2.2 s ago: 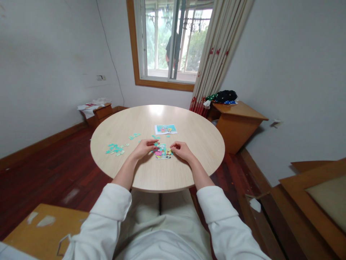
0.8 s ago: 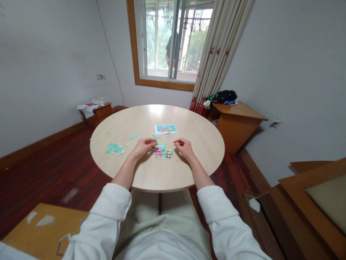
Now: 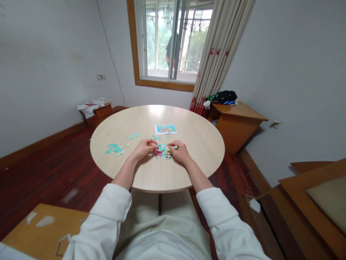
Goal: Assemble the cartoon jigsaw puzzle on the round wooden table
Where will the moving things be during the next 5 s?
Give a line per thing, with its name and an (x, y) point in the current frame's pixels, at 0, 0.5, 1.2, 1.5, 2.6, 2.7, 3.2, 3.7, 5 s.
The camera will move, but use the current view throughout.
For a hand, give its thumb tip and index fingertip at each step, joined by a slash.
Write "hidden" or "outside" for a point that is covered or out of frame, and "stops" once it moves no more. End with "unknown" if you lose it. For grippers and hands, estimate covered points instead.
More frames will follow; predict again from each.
small turquoise jigsaw piece: (167, 146) (164, 146) (162, 147) (163, 148) (162, 147) (162, 147) (162, 147) (162, 146) (167, 101)
left hand: (160, 147)/(157, 145) (162, 149)/(159, 148) (162, 148)/(159, 147) (162, 148)/(159, 147) (161, 146)/(158, 146) (161, 146)/(158, 146) (161, 146)/(158, 146) (162, 144)/(158, 145) (170, 100)/(168, 103)
right hand: (169, 146)/(167, 147) (165, 147)/(164, 148) (163, 151)/(164, 148) (164, 150)/(163, 149) (164, 149)/(162, 149) (164, 149)/(162, 148) (164, 149)/(161, 148) (165, 147)/(161, 147) (168, 101)/(166, 103)

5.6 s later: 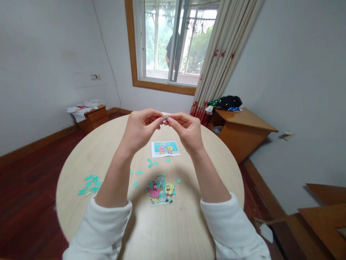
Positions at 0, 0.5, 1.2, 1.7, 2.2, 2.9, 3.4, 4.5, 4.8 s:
small turquoise jigsaw piece: (165, 118) (163, 109) (164, 105) stops
left hand: (169, 119)/(167, 120) (165, 109)/(164, 111) (164, 107)/(165, 107) (164, 105)/(166, 105) (164, 106)/(165, 107) stops
right hand: (167, 119)/(163, 118) (163, 109)/(161, 109) (165, 105)/(163, 106) (166, 105)/(163, 104) (167, 105)/(162, 105) stops

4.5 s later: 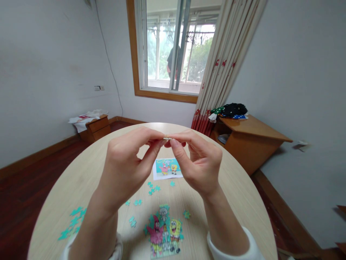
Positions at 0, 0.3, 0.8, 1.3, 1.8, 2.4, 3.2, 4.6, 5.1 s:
small turquoise jigsaw piece: (167, 139) (166, 139) (166, 139) (167, 139) (169, 140) (172, 142) (174, 138) stops
left hand: (164, 145)/(168, 144) (165, 144)/(169, 144) (163, 144)/(168, 144) (163, 143)/(168, 142) (168, 148)/(171, 136) (165, 147)/(171, 139) (166, 145)/(174, 135) (168, 143)/(178, 137) (165, 145)/(175, 136)
right hand: (173, 144)/(163, 140) (172, 143)/(163, 141) (171, 144)/(162, 142) (174, 145)/(163, 139) (176, 143)/(166, 138) (177, 144)/(167, 138) (180, 143)/(168, 136) stops

